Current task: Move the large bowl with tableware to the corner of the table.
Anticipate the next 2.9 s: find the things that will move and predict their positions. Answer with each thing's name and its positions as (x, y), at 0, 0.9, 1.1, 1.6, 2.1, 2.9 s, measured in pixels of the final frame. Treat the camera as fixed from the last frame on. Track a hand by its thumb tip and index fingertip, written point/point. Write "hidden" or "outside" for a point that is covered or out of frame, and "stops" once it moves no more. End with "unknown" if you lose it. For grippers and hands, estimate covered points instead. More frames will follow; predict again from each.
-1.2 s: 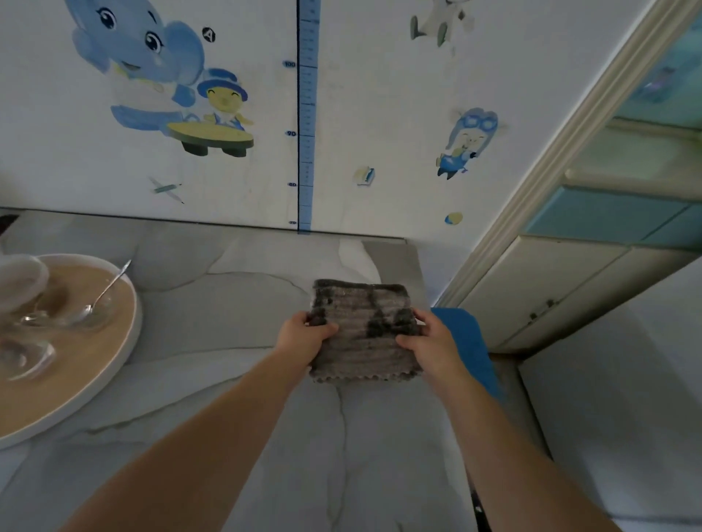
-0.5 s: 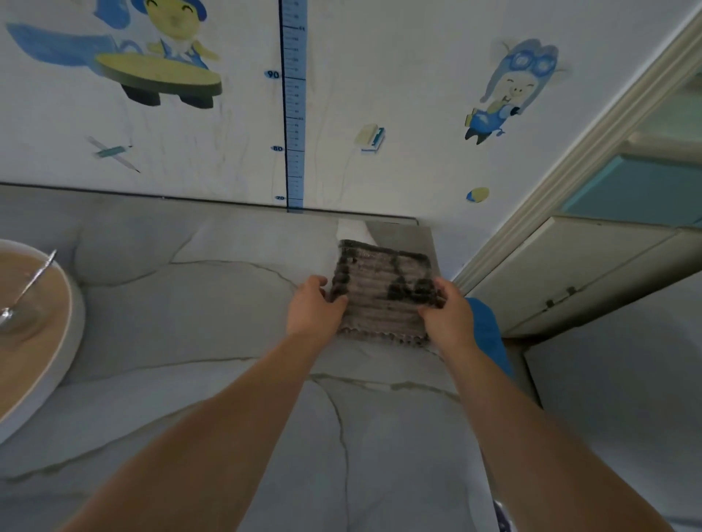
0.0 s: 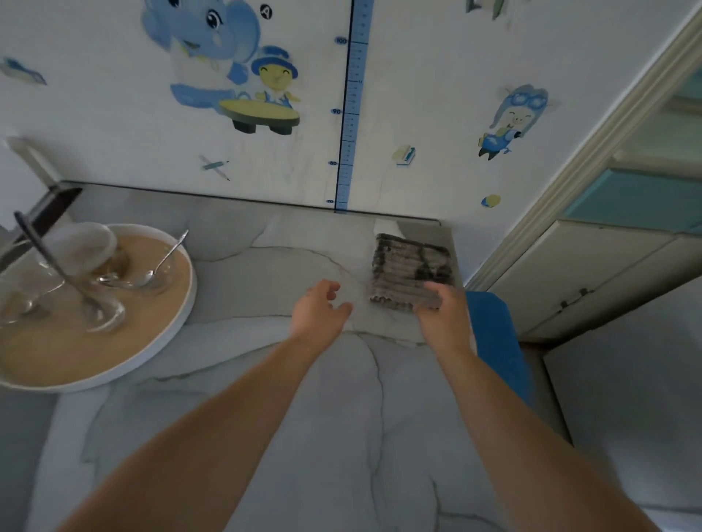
large round shallow bowl with tableware: (86, 307) (86, 307) (107, 304) (127, 299) (153, 259) (148, 243)
left hand: (347, 300)/(336, 284) outside/(4, 367) outside/(3, 353) outside/(7, 396) (59, 315)/(80, 310) (60, 300)/(73, 275)
right hand: (418, 304)/(424, 282) (101, 388)/(116, 367) (54, 398)/(71, 363) (88, 394)/(88, 392) (138, 343)/(120, 330) (125, 311)/(126, 285)

